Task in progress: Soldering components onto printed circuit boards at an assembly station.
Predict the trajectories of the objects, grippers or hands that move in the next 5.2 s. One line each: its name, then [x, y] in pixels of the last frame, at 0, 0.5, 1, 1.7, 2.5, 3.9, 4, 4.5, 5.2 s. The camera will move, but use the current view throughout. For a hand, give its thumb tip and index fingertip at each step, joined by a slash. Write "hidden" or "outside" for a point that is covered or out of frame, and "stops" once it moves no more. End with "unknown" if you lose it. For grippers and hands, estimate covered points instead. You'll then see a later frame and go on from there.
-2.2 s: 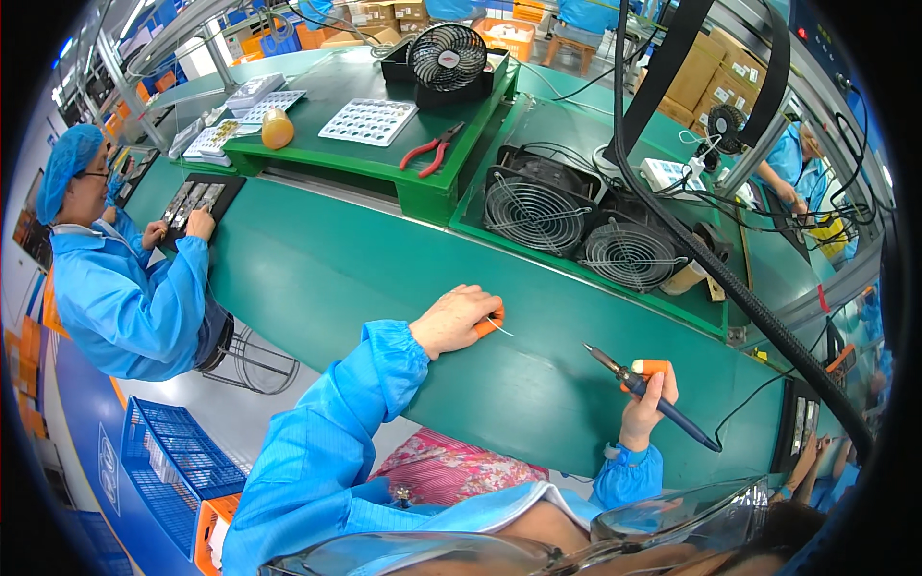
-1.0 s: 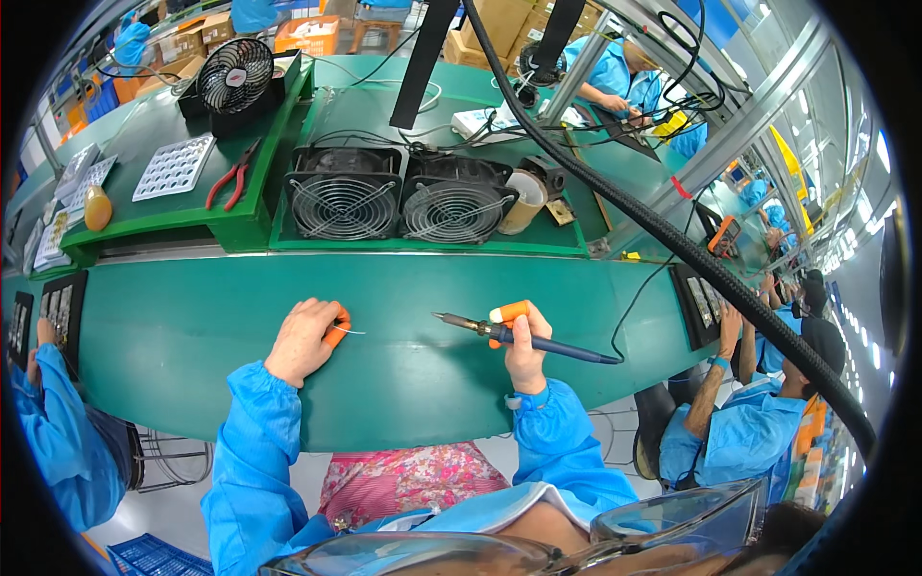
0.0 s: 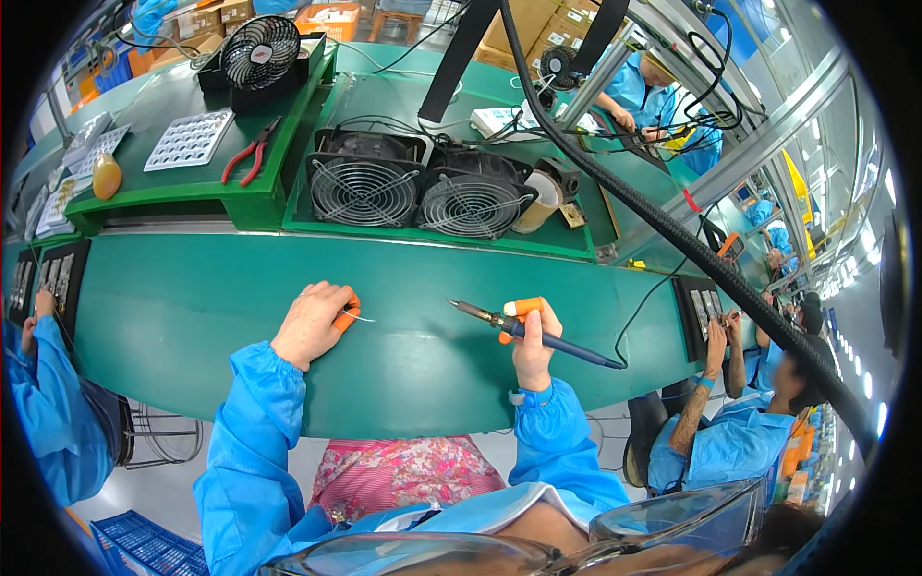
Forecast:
blue-handled soldering iron: [536, 334] [536, 334] [534, 334] [535, 332] [542, 333] [590, 355] [581, 351] [545, 337] [537, 340]
thin solder wire: [353, 315] [350, 316] [352, 314] [347, 356] outside [470, 567] outside [494, 398] hidden
left hand: [350, 314]/[351, 308] [344, 315]/[350, 309] [348, 313]/[352, 306] [360, 300]/[359, 297] outside/[529, 563] [621, 543]/[695, 395] [656, 562]/[824, 366] [436, 135]/outside [387, 329]/[397, 333]

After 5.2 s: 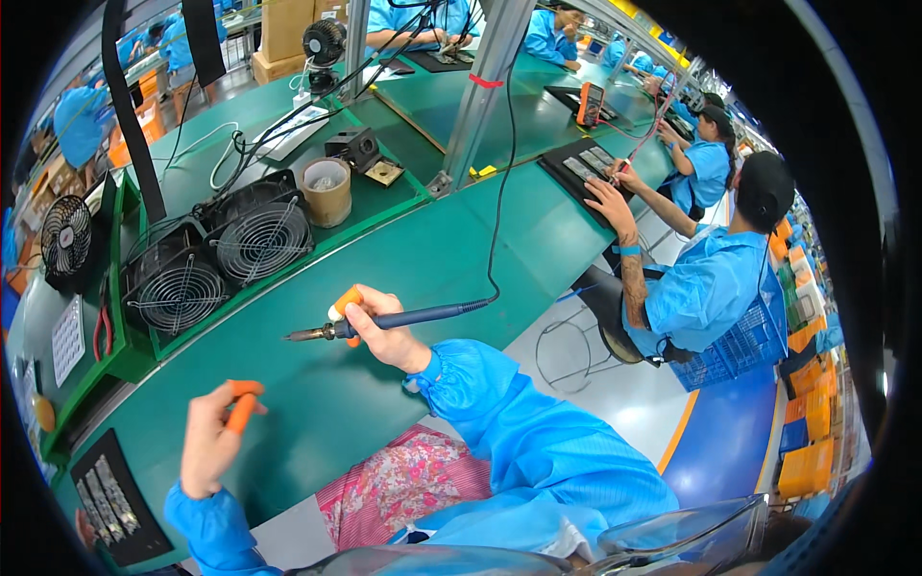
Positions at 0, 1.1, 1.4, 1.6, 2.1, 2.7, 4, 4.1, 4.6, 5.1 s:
blue-handled soldering iron: [383, 321] [387, 304] [391, 318] [388, 323] [392, 328] [423, 326] [342, 416] stops
thin solder wire: hidden hidden hidden hidden hidden [419, 396] [278, 472] [280, 471] [281, 469] [283, 458]
black tray with three circuit boards: [112, 500] [112, 500] [140, 501] [142, 501] [184, 492] [289, 395] stops
left hand: [246, 399]/[259, 395] [242, 446]/[236, 430] [217, 536]/[209, 549] [215, 544]/[213, 556] [285, 535]/[303, 548] [435, 392]/[459, 394] [282, 483]/[266, 480] [285, 486]/[269, 483] [285, 483]/[270, 479] [284, 474]/[274, 468]
right hand: [345, 307]/[342, 313] [370, 279]/[356, 290] [375, 295]/[358, 304] [365, 310]/[357, 311] [379, 303]/[364, 310] [413, 302]/[399, 303] [323, 417]/[317, 406] [321, 418]/[316, 407] stops

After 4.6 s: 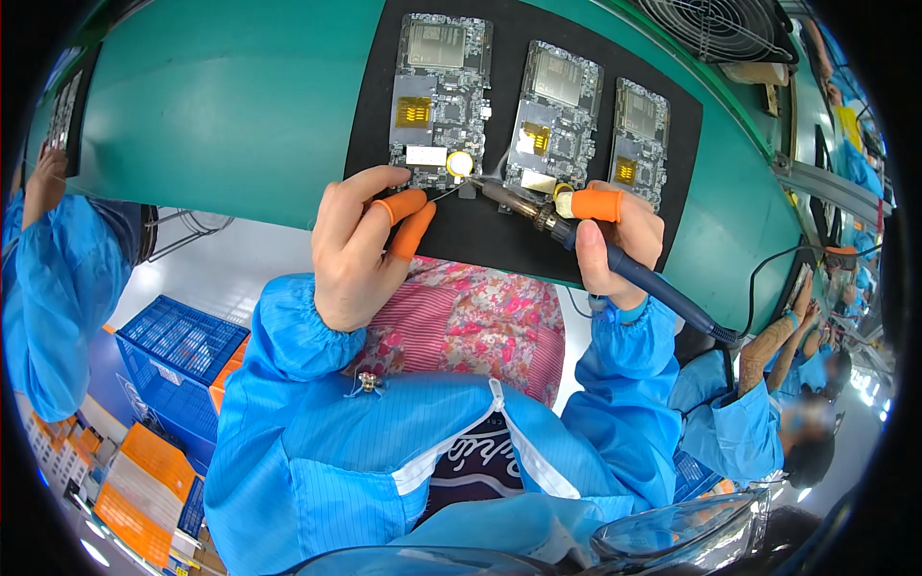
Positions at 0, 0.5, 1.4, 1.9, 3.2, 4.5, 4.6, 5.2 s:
blue-handled soldering iron: [605, 252] [604, 253] [594, 251] [591, 251] [665, 274] stops
thin solder wire: [435, 199] [454, 188] [429, 195] [449, 190] [527, 222] [517, 225] [514, 224] [526, 217]
left hand: [416, 215]/[410, 199] [426, 202]/[431, 191] [411, 209]/[410, 190] [428, 207]/[425, 187] [496, 228]/[502, 221] [481, 231]/[495, 216] [482, 230]/[491, 218] [496, 228]/[504, 220]
right hand: [578, 227]/[581, 203] [576, 228]/[581, 204] [565, 229]/[570, 205] [564, 231]/[569, 207] [660, 252]/[654, 228] [663, 262]/[658, 235] [656, 256]/[652, 232] [648, 256]/[646, 235]

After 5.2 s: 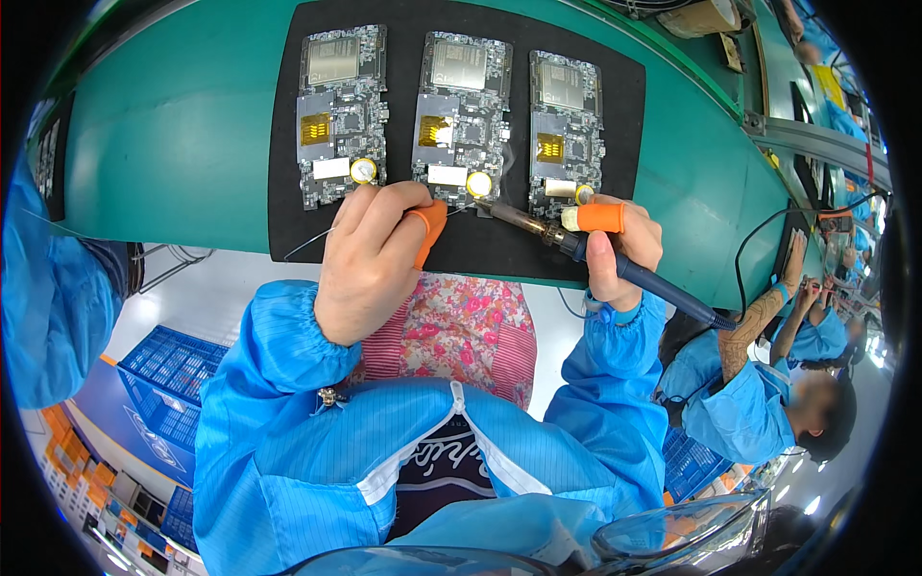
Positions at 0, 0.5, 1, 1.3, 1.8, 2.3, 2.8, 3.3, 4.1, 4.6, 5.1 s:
blue-handled soldering iron: [605, 258] [609, 261] [676, 216] [620, 212] [591, 261] [584, 264] [581, 263] [597, 261] [577, 271] [591, 268] [644, 264]
thin solder wire: [449, 213] [460, 210] [389, 227] [398, 232] [400, 231] [402, 233] [427, 214] [375, 225] [417, 221] [310, 257] [393, 233]
black tray with three circuit boards: [461, 137] [461, 137] [459, 136] [357, 132] [335, 132] [335, 132] [335, 132] [335, 132] [335, 132] [335, 132] [385, 115]
left hand: [422, 229]/[423, 220] [422, 225]/[428, 212] [378, 232]/[372, 210] [377, 238]/[364, 214] [382, 243]/[374, 229] [383, 245]/[377, 230] [405, 228]/[397, 225] [356, 234]/[357, 209] [388, 236]/[383, 230] [300, 205]/[278, 177] [217, 196]/[205, 166]
right hand: [589, 236]/[586, 213] [590, 237]/[585, 216] [713, 217]/[684, 183] [660, 206]/[619, 180] [583, 238]/[574, 212] [566, 239]/[560, 220] [562, 239]/[556, 215] [589, 242]/[579, 213] [554, 245]/[548, 222] [598, 249]/[579, 215] [678, 284]/[625, 205]

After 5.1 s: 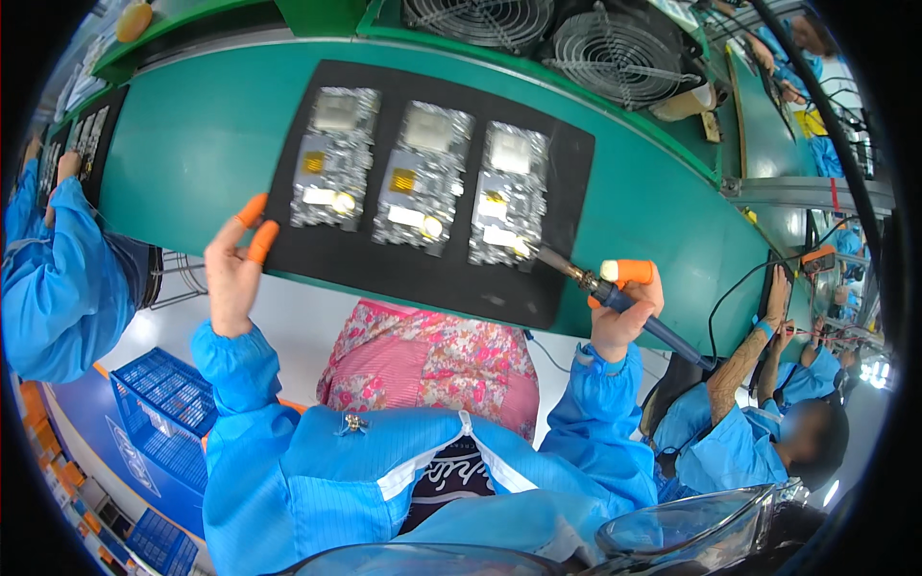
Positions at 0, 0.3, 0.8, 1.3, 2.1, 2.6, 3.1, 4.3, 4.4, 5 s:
blue-handled soldering iron: [628, 307] [687, 327] [703, 301] [639, 218] stops
thin solder wire: [429, 282] [462, 277] hidden hidden hidden hidden [379, 69] [384, 85] [385, 85] hidden
black tray with three circuit boards: [426, 184] [593, 222] [724, 281] stops
left hand: [270, 229]/[263, 200] [464, 260]/[454, 218] [606, 269]/[628, 234] [358, 75]/[370, 67] [332, 64]/[351, 66] [336, 67]/[360, 73] [367, 79]/[375, 79] [369, 94]/[374, 88] [369, 95]/[373, 88] [374, 123]/[367, 103]
right hand: [655, 317]/[613, 263] [718, 344]/[697, 291] [739, 305]/[715, 268] [643, 184]/[621, 179] [659, 192]/[636, 187] [651, 192]/[629, 187] [651, 193]/[631, 188] [659, 196]/[636, 191] [659, 195]/[636, 190] [650, 195]/[629, 189]

